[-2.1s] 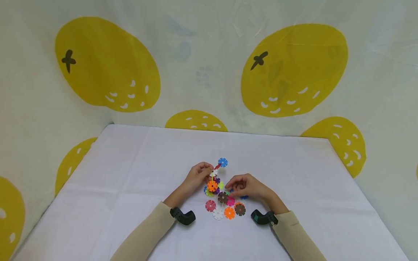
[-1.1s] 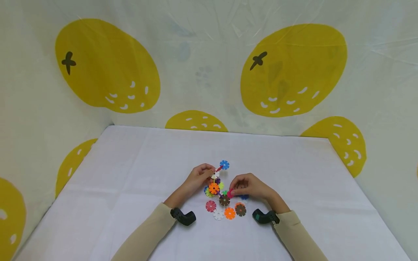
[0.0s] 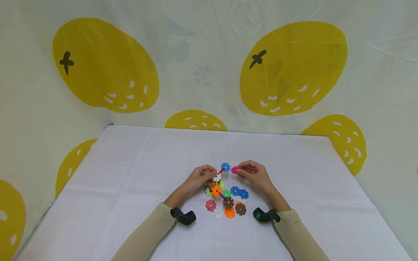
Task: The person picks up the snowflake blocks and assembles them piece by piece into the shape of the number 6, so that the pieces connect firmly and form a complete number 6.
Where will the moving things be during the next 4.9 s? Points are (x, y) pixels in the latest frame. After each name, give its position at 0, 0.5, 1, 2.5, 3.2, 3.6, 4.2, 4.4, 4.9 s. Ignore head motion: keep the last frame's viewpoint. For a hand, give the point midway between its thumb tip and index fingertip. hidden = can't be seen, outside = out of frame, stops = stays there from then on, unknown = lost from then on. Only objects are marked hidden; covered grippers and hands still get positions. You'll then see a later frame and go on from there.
multicolored snowflake block chain: (217, 188) (218, 191) (218, 194) (216, 197) stops
pink snowflake block: (235, 170) (234, 170) (230, 173) (230, 175) (225, 170) (224, 171) stops
green snowflake block: (227, 193) (227, 193) (227, 193) (227, 193) (227, 193) (227, 190) (231, 181) (232, 176) (233, 173)
right hand: (242, 170) (241, 172) (238, 174) (233, 180) (231, 194) (232, 188) (235, 178) (237, 173) (238, 170)

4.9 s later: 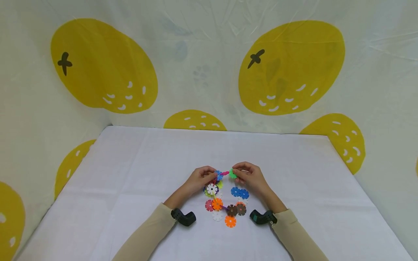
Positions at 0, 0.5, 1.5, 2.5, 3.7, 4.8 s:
pink snowflake block: (225, 173) (225, 175) (221, 168) (216, 168) (219, 170) (220, 173)
green snowflake block: (233, 173) (232, 175) (227, 166) (221, 165) (223, 167) (225, 170)
blue snowflake block: (235, 191) (235, 191) (235, 191) (235, 189) (239, 176) (233, 170)
right hand: (237, 170) (236, 172) (235, 174) (237, 192) (242, 178) (240, 172)

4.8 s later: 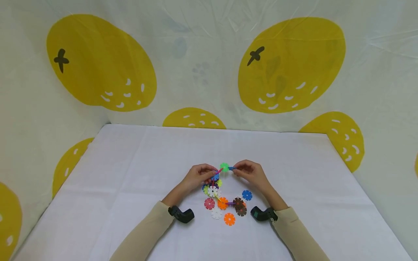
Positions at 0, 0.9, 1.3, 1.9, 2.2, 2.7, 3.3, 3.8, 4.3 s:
pink snowflake block: (219, 172) (216, 174) (215, 175) (214, 176) (214, 176) (214, 176) (211, 174) (207, 168) (207, 170)
green snowflake block: (225, 168) (221, 171) (220, 171) (219, 172) (219, 172) (219, 171) (215, 168) (210, 162) (211, 164)
blue snowflake block: (232, 168) (228, 171) (227, 171) (227, 172) (226, 172) (225, 171) (223, 167) (216, 160) (218, 162)
left hand: (220, 173) (219, 172) (220, 173) (220, 174) (219, 174) (219, 173) (216, 168) (212, 163) (212, 164)
right hand: (239, 171) (236, 173) (234, 173) (234, 173) (233, 173) (232, 172) (233, 172) (237, 186) (238, 213)

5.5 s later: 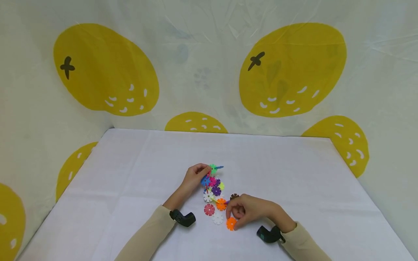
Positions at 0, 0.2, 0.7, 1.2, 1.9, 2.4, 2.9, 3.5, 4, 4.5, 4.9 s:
green snowflake block: (213, 169) (213, 169) (213, 169) (214, 171) (215, 172) (215, 173) (215, 173) (214, 171) (208, 166) (209, 170) (206, 175)
blue snowflake block: (219, 167) (219, 168) (220, 168) (220, 168) (222, 171) (221, 171) (221, 172) (220, 169) (213, 162) (214, 166) (210, 169)
orange snowflake block: (232, 224) (233, 223) (233, 213) (231, 185) (230, 173) (229, 172) (228, 172) (227, 169) (219, 160) (220, 163) (214, 165)
right hand: (236, 225) (237, 224) (236, 211) (236, 183) (236, 170) (234, 169) (233, 169) (232, 167) (236, 182) stops

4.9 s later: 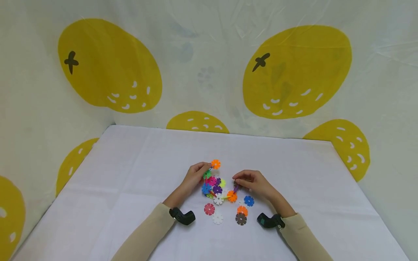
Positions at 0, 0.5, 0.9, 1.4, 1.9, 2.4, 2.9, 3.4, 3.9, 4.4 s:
green snowflake block: (207, 175) (205, 181) (205, 182) (206, 182) (206, 182) stops
orange snowflake block: (216, 165) (213, 169) (213, 171) (213, 170) (214, 170) (215, 171) stops
blue snowflake block: (249, 201) (249, 201) (249, 201) (250, 198) (248, 188) (243, 177) (232, 173) (224, 173) (222, 172) (220, 172)
right hand: (239, 181) (245, 183) (252, 198) (254, 199) (254, 186) (250, 176) (240, 173) (231, 173) (229, 174) (226, 173)

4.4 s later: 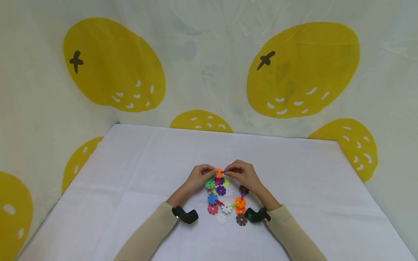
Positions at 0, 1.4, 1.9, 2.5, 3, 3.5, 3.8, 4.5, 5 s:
purple snowflake block: (221, 181) (222, 180) (228, 178) (233, 169) (231, 171) (230, 172) (229, 172) (229, 174) (229, 177)
right hand: (230, 173) (230, 183) (233, 179) (238, 167) (236, 169) (235, 170) (234, 171) stops

